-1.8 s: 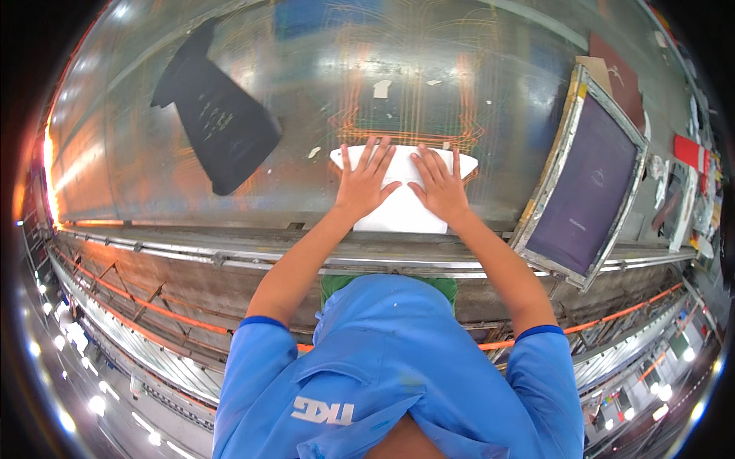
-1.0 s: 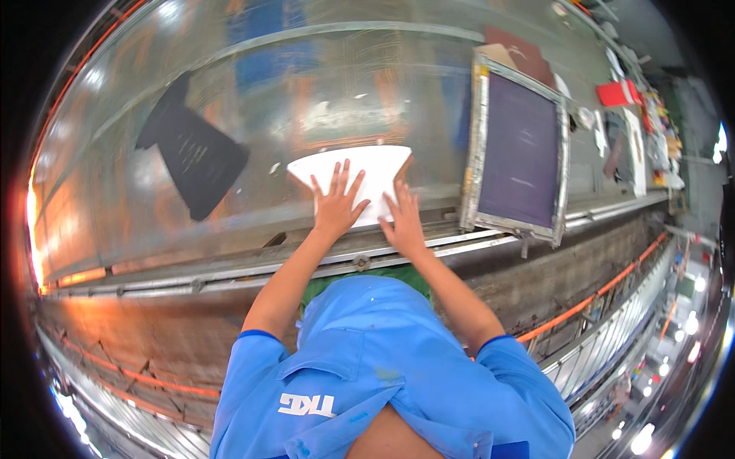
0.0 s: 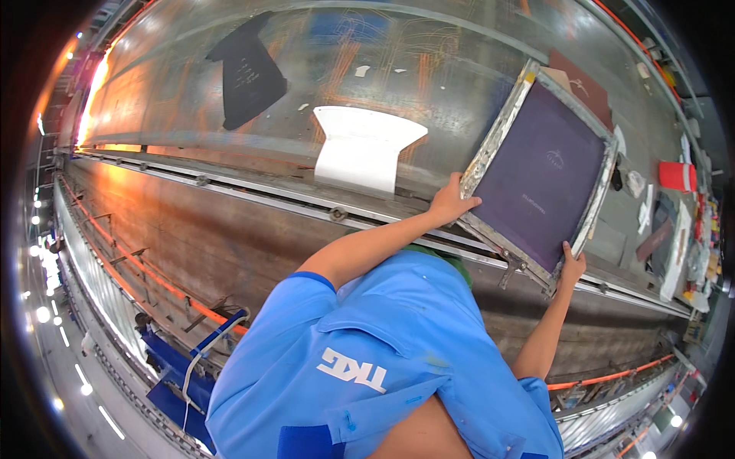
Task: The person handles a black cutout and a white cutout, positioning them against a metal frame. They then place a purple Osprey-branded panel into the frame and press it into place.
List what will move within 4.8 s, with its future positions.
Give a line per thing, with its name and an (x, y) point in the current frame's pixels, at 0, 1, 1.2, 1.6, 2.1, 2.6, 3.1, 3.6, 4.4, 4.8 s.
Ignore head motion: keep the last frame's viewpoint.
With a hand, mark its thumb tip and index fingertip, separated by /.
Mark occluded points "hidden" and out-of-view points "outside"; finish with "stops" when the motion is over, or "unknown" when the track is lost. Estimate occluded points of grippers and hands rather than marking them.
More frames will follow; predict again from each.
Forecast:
purple Osprey printing screen in metal frame: (543, 174) (384, 125) (380, 136) (382, 127) stops
left hand: (475, 198)/(457, 170) (311, 165)/(297, 141) (320, 163)/(307, 134) (382, 157)/(375, 117) (379, 162)/(370, 119) unknown
right hand: (564, 241)/(570, 241) (440, 174)/(463, 164) (438, 177)/(466, 166) (392, 162)/(419, 136) unknown

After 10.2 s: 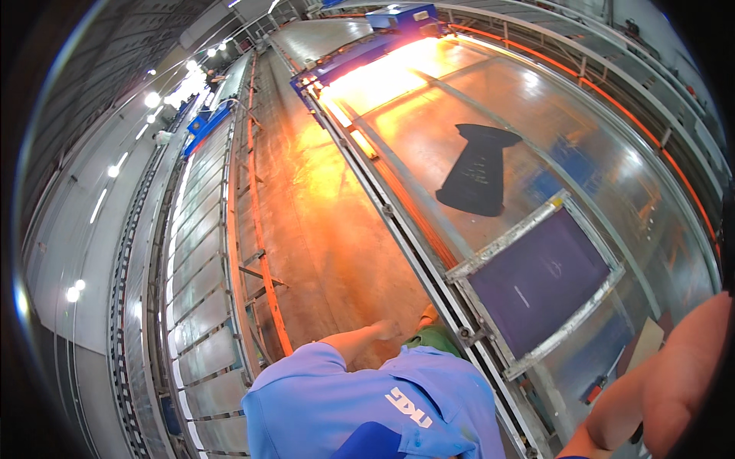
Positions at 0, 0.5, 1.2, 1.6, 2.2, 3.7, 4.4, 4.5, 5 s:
black fabric cutout: (478, 171) (478, 171) (478, 171) (485, 173) (480, 161) hidden outside stops
left hand: (402, 332)/(398, 330) (399, 302)/(395, 306) (391, 276)/(389, 280) (446, 199)/(439, 203) (466, 159)/(468, 158) (462, 328)/(469, 312) (447, 358)/(455, 346) (433, 357)/(437, 350) (392, 355)/(389, 354)
right hand: (660, 278)/(671, 258) (593, 208)/(604, 198) (567, 172)/(593, 172) (481, 300)/(484, 294) (457, 275)/(462, 269) unknown

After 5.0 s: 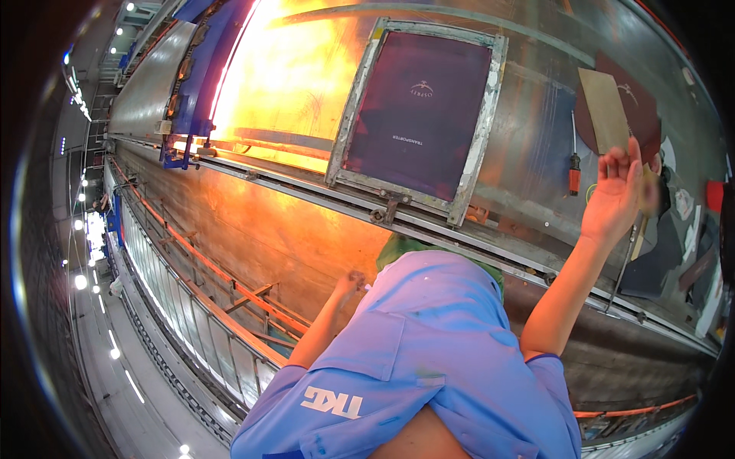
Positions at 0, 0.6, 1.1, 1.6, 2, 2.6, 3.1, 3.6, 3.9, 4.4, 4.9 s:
left hand: (365, 274)/(364, 274) (378, 275)/(376, 273) (368, 265)/(369, 263) (345, 252)/(347, 247) (283, 213)/(285, 211) (194, 121)/(194, 123) (193, 119)/(196, 125) (199, 123)/(196, 122) (245, 163)/(235, 159) (392, 184)/(393, 165) (398, 182)/(398, 160)
right hand: (637, 172)/(633, 145) (553, 437)/(486, 438) (592, 282)/(541, 268) (450, 260)/(450, 257) (451, 261)/(453, 261) (449, 263)/(452, 263) (440, 260)/(445, 260) (437, 252)/(443, 252) (426, 268)/(432, 267) (420, 193)/(421, 186) (419, 181)/(423, 163)

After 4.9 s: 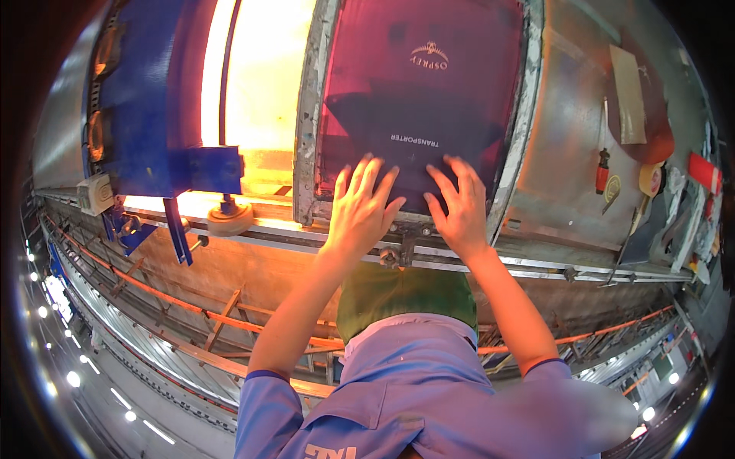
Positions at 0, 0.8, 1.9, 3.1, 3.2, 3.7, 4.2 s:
left hand: (400, 200)/(395, 169) (399, 193)/(401, 155) stops
right hand: (430, 195)/(432, 170) (410, 199)/(418, 164) (412, 200)/(423, 160) (412, 202)/(419, 167) stops

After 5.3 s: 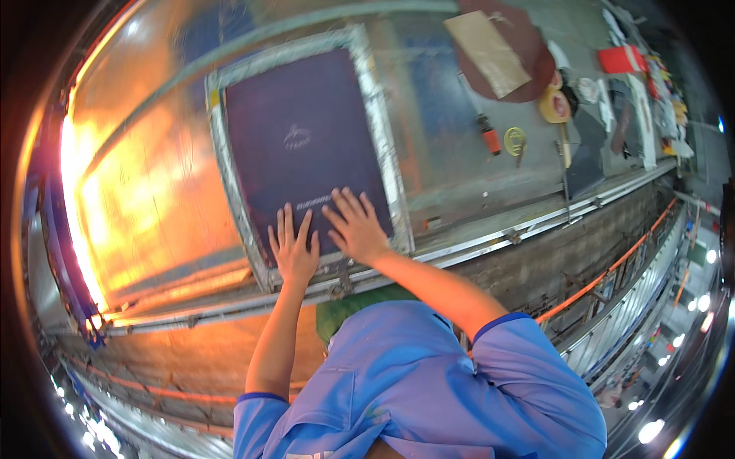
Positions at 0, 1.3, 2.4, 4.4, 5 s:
red-handled screwdriver: (483, 123) (483, 123) (478, 117) (394, 227) (485, 158)
left hand: (314, 234)/(308, 211) (316, 243)/(312, 217) (311, 227)/(301, 208) (223, 328)/(226, 322) (259, 242)/(239, 240)
right hand: (332, 233)/(328, 208) (331, 240)/(333, 219) (472, 127)/(485, 119) (392, 214)/(391, 206) (478, 165)/(494, 163)

